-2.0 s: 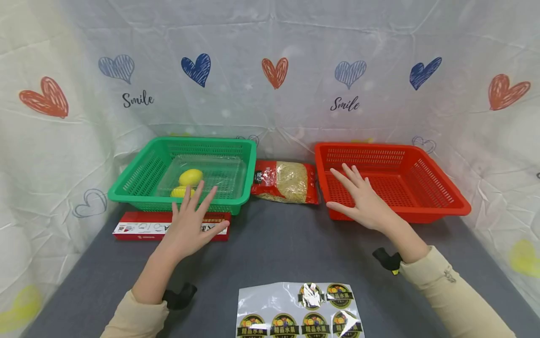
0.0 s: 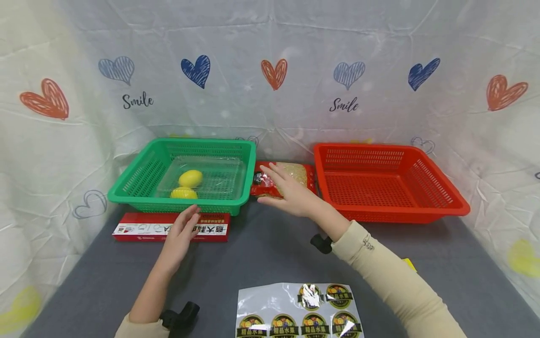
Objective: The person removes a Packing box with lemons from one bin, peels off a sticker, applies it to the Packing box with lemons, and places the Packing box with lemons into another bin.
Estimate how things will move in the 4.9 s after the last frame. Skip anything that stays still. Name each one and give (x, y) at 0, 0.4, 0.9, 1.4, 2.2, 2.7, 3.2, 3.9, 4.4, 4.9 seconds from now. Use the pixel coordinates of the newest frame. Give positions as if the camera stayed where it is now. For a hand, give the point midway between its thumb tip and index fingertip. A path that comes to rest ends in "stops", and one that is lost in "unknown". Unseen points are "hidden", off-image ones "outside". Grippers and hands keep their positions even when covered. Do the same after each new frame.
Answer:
left hand: (196, 211) (194, 207) (192, 205) (188, 198) stops
right hand: (258, 183) (243, 186) (229, 186) (223, 185) (211, 184) (214, 178) (217, 175) stops

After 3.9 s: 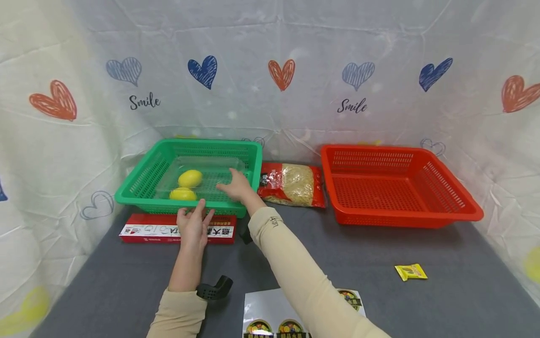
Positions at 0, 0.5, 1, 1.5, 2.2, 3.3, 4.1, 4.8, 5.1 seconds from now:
clear plastic box with two lemons: (201, 178) (200, 178) (200, 179) (202, 177) (198, 173) (210, 166) (237, 166) (265, 180) (274, 186)
right hand: (222, 176) (221, 175) (225, 173) (227, 172) (229, 166) (249, 153) (281, 154) (310, 171) (320, 179)

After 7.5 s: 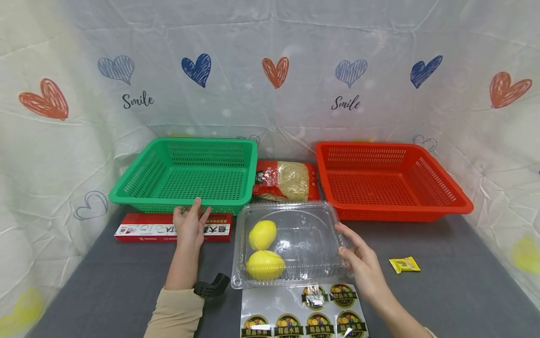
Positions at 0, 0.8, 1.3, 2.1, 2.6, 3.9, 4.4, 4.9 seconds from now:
left hand: (192, 197) (192, 199) (193, 198) (195, 197) (207, 206) (262, 290) (282, 317) (285, 321)
right hand: (336, 236) (331, 239) (330, 233) (330, 235) (345, 248) (318, 298) (314, 299) (313, 300)

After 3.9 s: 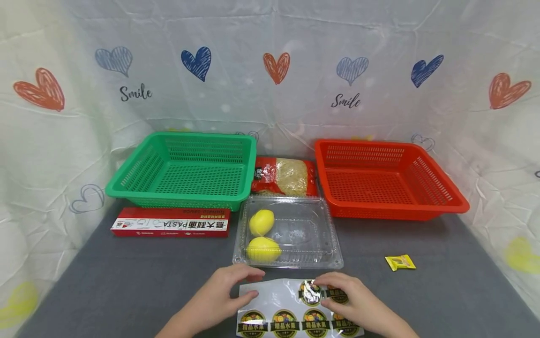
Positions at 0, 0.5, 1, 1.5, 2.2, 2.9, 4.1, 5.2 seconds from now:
round black and gold fruit sticker: (310, 292) (310, 292) (310, 292) (311, 294) (314, 299) (310, 291) (294, 259) (288, 220)
left hand: (259, 286) (279, 313) (281, 317) (280, 315) (281, 316) (283, 299) (281, 261) (277, 220)
right hand: (314, 294) (311, 296) (310, 297) (311, 295) (313, 295) (312, 285) (305, 261) (294, 220)

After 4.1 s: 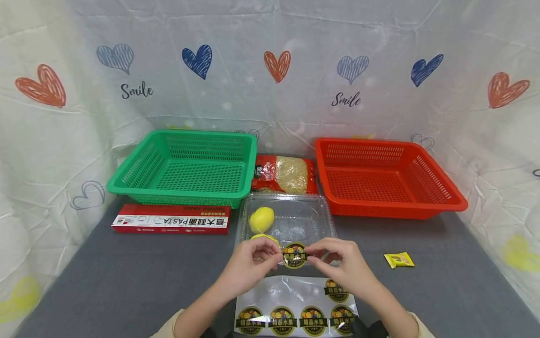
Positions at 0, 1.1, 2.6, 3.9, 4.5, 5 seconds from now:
round black and gold fruit sticker: (294, 255) (287, 218) stops
left hand: (281, 257) (276, 217) (274, 223) (257, 216) (252, 214) (251, 213)
right hand: (304, 257) (293, 218) (295, 222) (316, 213) (342, 209) (361, 209)

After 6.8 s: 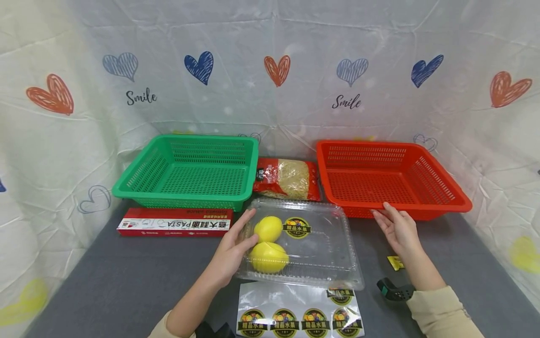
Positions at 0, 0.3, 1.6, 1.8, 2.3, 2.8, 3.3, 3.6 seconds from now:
clear plastic box with two lemons: (298, 241) (303, 238) (336, 186) (342, 179) (358, 167) (372, 162) (379, 169) (377, 173)
round black and gold fruit sticker: (296, 227) (300, 223) (333, 170) (337, 163) (353, 151) (368, 146) (375, 155) (374, 161)
left hand: (255, 222) (258, 217) (288, 165) (292, 161) (309, 148) (327, 146) (337, 154) (339, 157)

